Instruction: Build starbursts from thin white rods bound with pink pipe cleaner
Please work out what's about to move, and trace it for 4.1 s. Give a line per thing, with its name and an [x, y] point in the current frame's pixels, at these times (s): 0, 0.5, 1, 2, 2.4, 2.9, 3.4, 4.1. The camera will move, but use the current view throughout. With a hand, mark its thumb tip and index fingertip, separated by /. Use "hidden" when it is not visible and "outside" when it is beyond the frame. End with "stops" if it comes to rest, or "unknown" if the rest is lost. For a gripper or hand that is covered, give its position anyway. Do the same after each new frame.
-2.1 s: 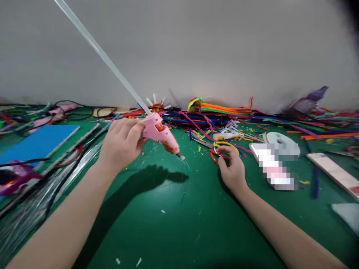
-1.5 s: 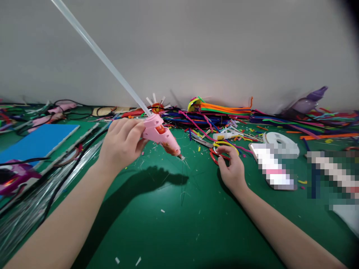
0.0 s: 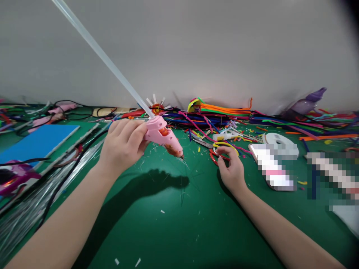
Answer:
pink hot glue gun: [162, 134] [162, 133] [160, 132] [160, 133] [161, 133] [160, 132] [159, 132] [138, 117]
left hand: [147, 137]/[153, 128] [148, 137]/[154, 126] [146, 135]/[152, 126] [146, 137]/[150, 127] [147, 136]/[150, 128] [146, 136]/[149, 127] [146, 136]/[149, 126] [135, 129]/[126, 116]

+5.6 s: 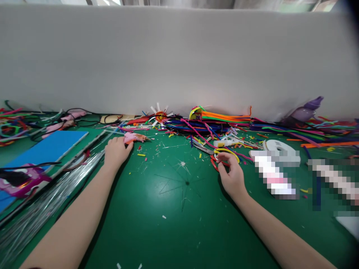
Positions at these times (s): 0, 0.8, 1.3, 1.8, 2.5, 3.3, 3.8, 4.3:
scissors with red and yellow handles: [215, 155] [215, 155] [227, 146] [211, 138] [199, 119] [233, 136] [245, 137] [241, 146]
left hand: [132, 143]/[126, 140] [122, 143]/[120, 141] stops
right hand: [219, 163]/[218, 156] [226, 166]/[222, 156] [234, 157]/[235, 146] [214, 145]/[218, 132] [198, 128]/[207, 125] [230, 145]/[239, 141] [242, 147]/[255, 141] [243, 154]/[252, 151]

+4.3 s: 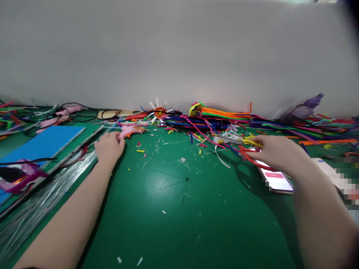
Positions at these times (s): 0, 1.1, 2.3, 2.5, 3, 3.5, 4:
scissors with red and yellow handles: [242, 143] [265, 126] [236, 154] [233, 154] [233, 155] [235, 152] [242, 132]
right hand: [244, 151]/[253, 148] [262, 136]/[274, 135] [247, 156]/[239, 147] [244, 156]/[235, 147] [246, 159]/[238, 151] [246, 157]/[246, 151] [241, 140]/[252, 145]

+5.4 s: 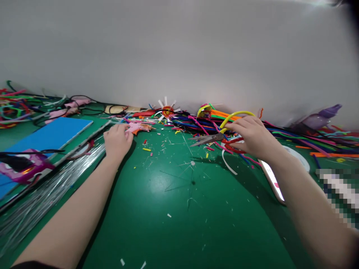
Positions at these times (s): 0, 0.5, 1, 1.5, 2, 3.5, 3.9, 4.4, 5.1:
scissors with red and yellow handles: [223, 137] [200, 141] [211, 123] [207, 144] [217, 130] [221, 139] [217, 141] [212, 135] [235, 141]
right hand: [228, 142]/[224, 129] [207, 141]/[201, 134] [213, 129]/[217, 125] [214, 143]/[211, 139] [221, 134]/[225, 131] [226, 143]/[229, 140] [222, 146]/[221, 137] [216, 138]/[219, 135] [236, 147]/[240, 145]

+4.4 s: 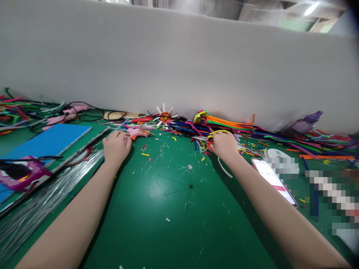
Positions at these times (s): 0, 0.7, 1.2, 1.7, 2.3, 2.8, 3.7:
scissors with red and yellow handles: [208, 140] [229, 146] [240, 141] [220, 152] [229, 150] [225, 150] [223, 152]
right hand: [212, 143]/[215, 140] [230, 150]/[234, 149] [232, 146]/[244, 142] [223, 160]/[226, 149] [235, 157]/[237, 146] [227, 158]/[231, 147] [224, 160]/[230, 154]

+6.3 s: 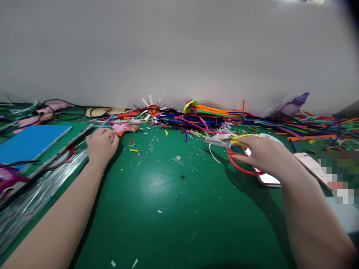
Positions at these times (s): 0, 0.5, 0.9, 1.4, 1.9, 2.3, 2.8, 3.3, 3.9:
scissors with red and yellow handles: hidden [231, 146] [232, 144] [228, 151] [229, 147] [229, 155] [229, 158] [228, 156] [227, 153]

